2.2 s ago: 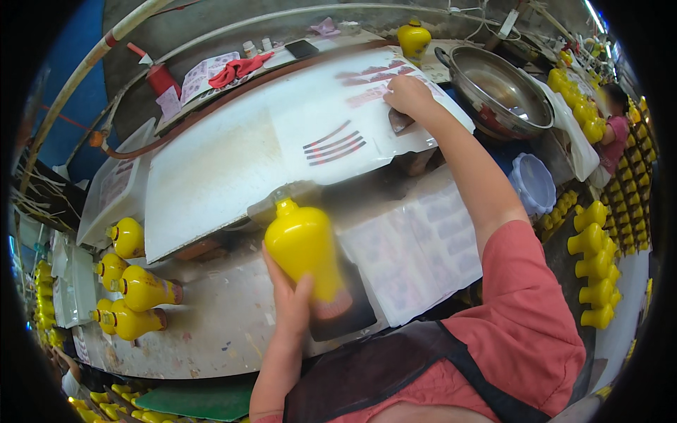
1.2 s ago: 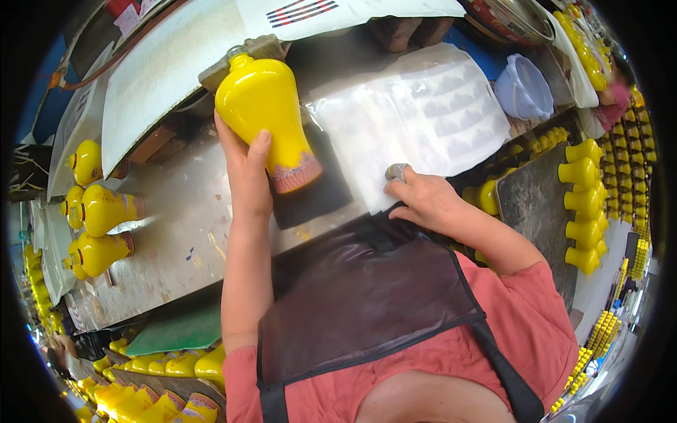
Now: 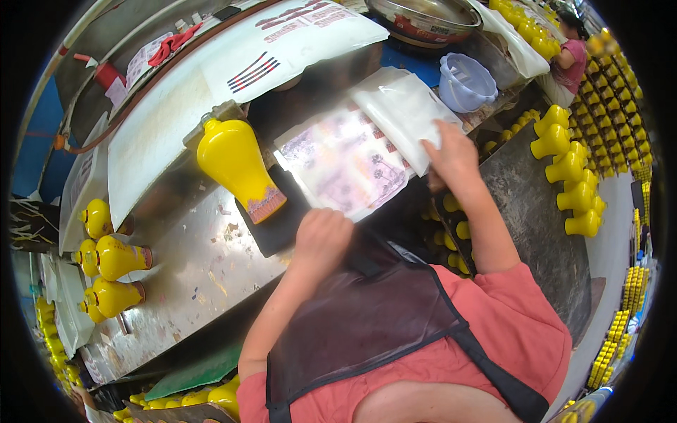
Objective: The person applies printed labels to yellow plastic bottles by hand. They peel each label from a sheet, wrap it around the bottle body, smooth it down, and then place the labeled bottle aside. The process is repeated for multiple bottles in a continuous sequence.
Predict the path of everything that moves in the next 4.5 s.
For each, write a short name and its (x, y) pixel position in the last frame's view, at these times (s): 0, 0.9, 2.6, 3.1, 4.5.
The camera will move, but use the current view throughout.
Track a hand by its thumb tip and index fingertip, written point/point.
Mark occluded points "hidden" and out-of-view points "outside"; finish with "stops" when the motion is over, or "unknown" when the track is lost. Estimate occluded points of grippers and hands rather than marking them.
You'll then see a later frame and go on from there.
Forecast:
white cover paper sheet: (407, 114) (445, 76) hidden hidden hidden
translucent flower-print label: (383, 177) (383, 177) (380, 171) (385, 192) (236, 160)
flat brown scraper: (437, 180) (506, 107) hidden (422, 216) (293, 182)
left hand: (345, 229)/(340, 235) (342, 229)/(339, 236) (338, 235)/(342, 227) (238, 181)/(206, 170) (231, 166)/(199, 148)
right hand: (424, 141)/(436, 127) (490, 61)/(484, 57) (391, 202)/(384, 186) (386, 188)/(388, 190) (256, 163)/(252, 137)

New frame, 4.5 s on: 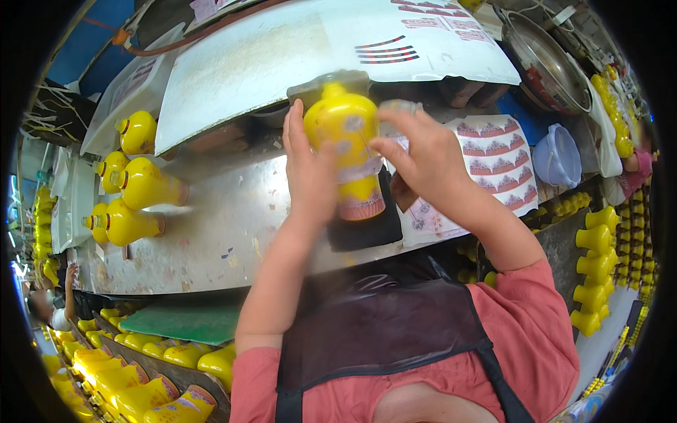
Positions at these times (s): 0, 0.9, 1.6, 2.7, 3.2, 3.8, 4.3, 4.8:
translucent flower-print label: (349, 140) (345, 141) (353, 138) (352, 134) (354, 137) (368, 133) stops
flat brown scraper: (403, 191) (413, 205) (394, 211) hidden (402, 208) (417, 185) (422, 185) (424, 184)
left hand: (336, 142)/(302, 104) (319, 164)/(304, 133) (331, 178)/(320, 152) (331, 167)/(321, 158) (347, 153)/(348, 130) (356, 143)/(349, 136) (355, 147)/(350, 138) (356, 149)/(351, 141)
right hand: (371, 154)/(376, 123) (373, 167)/(374, 114) (374, 167)/(381, 117) (348, 189)/(359, 171) (367, 149)/(368, 146) (383, 137)/(385, 128) (388, 139)/(386, 132) (389, 141)/(387, 133)

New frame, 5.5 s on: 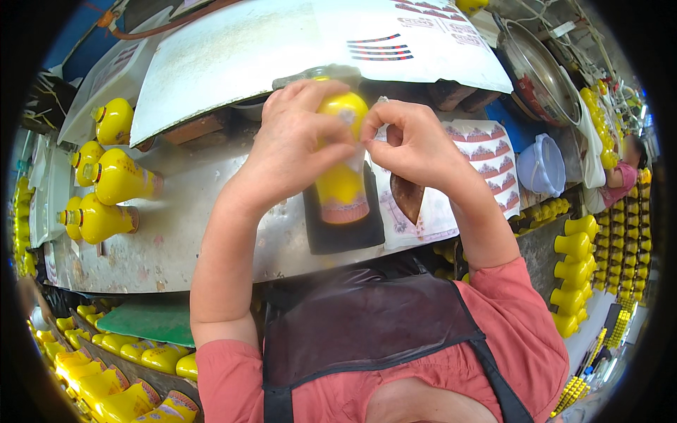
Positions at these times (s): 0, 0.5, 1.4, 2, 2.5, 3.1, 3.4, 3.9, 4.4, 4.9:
translucent flower-print label: (352, 131) (351, 130) (351, 131) (351, 132) (350, 133) (338, 139) (335, 139) (336, 137) (326, 139) (329, 142)
flat brown scraper: (406, 192) (412, 191) (416, 189) (404, 198) (406, 201) (390, 228) (395, 241) (403, 234) (405, 201) (379, 184)
left hand: (342, 151)/(337, 142) (340, 152)/(337, 143) (340, 153)/(337, 144) (338, 153)/(337, 144) (336, 158)/(335, 147) (321, 174)/(313, 162) (303, 138)/(299, 139) (297, 159)/(282, 126) (305, 148)/(277, 115) (335, 148)/(271, 105)
right hand: (375, 142)/(372, 136) (374, 142)/(374, 136) (376, 142)/(377, 132) (366, 150)/(365, 145) (367, 154)/(367, 147) (363, 190)/(345, 175) (369, 203)/(340, 177) (386, 194)/(364, 165) (385, 152)/(376, 123) (344, 135)/(344, 87)

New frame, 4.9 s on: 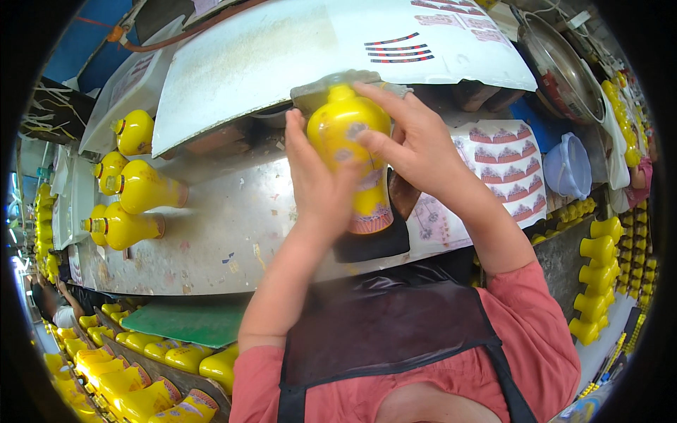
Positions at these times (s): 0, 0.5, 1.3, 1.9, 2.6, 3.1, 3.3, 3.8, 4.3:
translucent flower-print label: (351, 150) (359, 157) (364, 154) (364, 154) (364, 154) (365, 154) (365, 153) (364, 152) (358, 150)
flat brown scraper: (403, 194) (408, 190) (411, 182) (405, 184) (402, 184) (412, 186) (412, 184) (409, 185) (425, 199)
left hand: (357, 156)/(291, 114) (373, 170)/(307, 120) (322, 132)/(322, 105) (319, 125)/(321, 108) (324, 129)/(326, 109) (324, 116)/(331, 108) (321, 115)/(330, 107) (327, 133)/(317, 105) (324, 144)/(303, 114)
right hand: (366, 143)/(364, 93) (362, 148)/(337, 112) (369, 144)/(357, 104) (366, 149)/(351, 112) (363, 145)/(343, 110) (365, 143)/(345, 107) (364, 143)/(346, 106) (363, 144)/(344, 104) (384, 142)/(383, 91)

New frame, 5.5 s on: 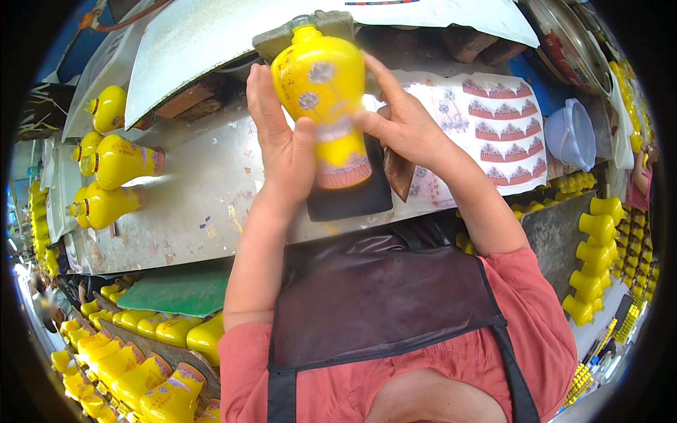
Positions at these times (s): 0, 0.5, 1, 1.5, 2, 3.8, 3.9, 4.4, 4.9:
translucent flower-print label: (322, 97) (330, 99) (331, 99) (329, 97) (331, 97) (337, 97) (338, 97) stops
flat brown scraper: (399, 171) (398, 172) (400, 173) (400, 171) (395, 175) (408, 167) (408, 165) (389, 155) (385, 140)
left hand: (317, 113)/(270, 63) (335, 123)/(332, 73) (335, 125)/(327, 69) (306, 117)/(265, 74) (311, 117)/(266, 77) (282, 119)/(277, 77) (284, 120)/(276, 77) (321, 109)/(276, 61) (330, 114)/(281, 61)
right hand: (347, 119)/(361, 53) (350, 128)/(359, 60) (351, 129)/(358, 60) (357, 116)/(367, 58) (350, 124)/(366, 52) (368, 98)/(367, 62) (365, 98)/(365, 64) (341, 93)/(354, 42) (341, 91)/(322, 41)

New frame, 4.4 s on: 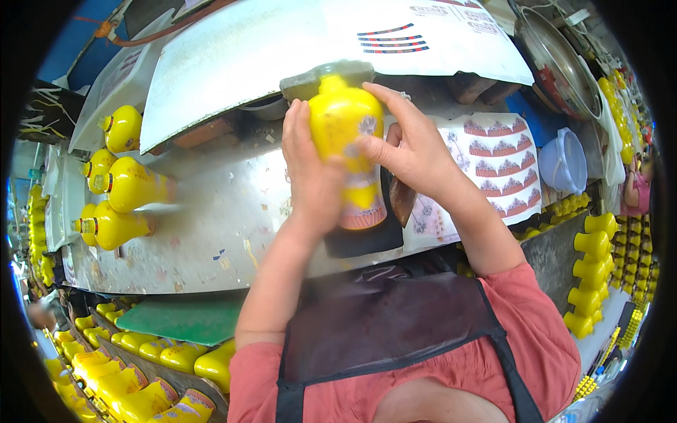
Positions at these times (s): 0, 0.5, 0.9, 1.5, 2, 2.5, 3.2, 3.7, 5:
flat brown scraper: (402, 198) (402, 186) (401, 181) (407, 182) (407, 208) (406, 206) (427, 147) (415, 121) (412, 158)
left hand: (342, 154)/(300, 105) (350, 159)/(307, 106) (353, 159)/(319, 105) (358, 160)/(307, 103) (347, 165)/(317, 105) (350, 167)/(330, 110) (348, 167)/(324, 107) (352, 166)/(317, 105) (355, 165)/(317, 104)
right hand: (362, 141)/(371, 90) (362, 140)/(348, 91) (355, 141)/(335, 105) (362, 141)/(345, 95) (370, 161)/(380, 96) (367, 164)/(378, 95) (436, 79)/(407, 103) (396, 86)/(386, 87) (398, 111)/(386, 95)

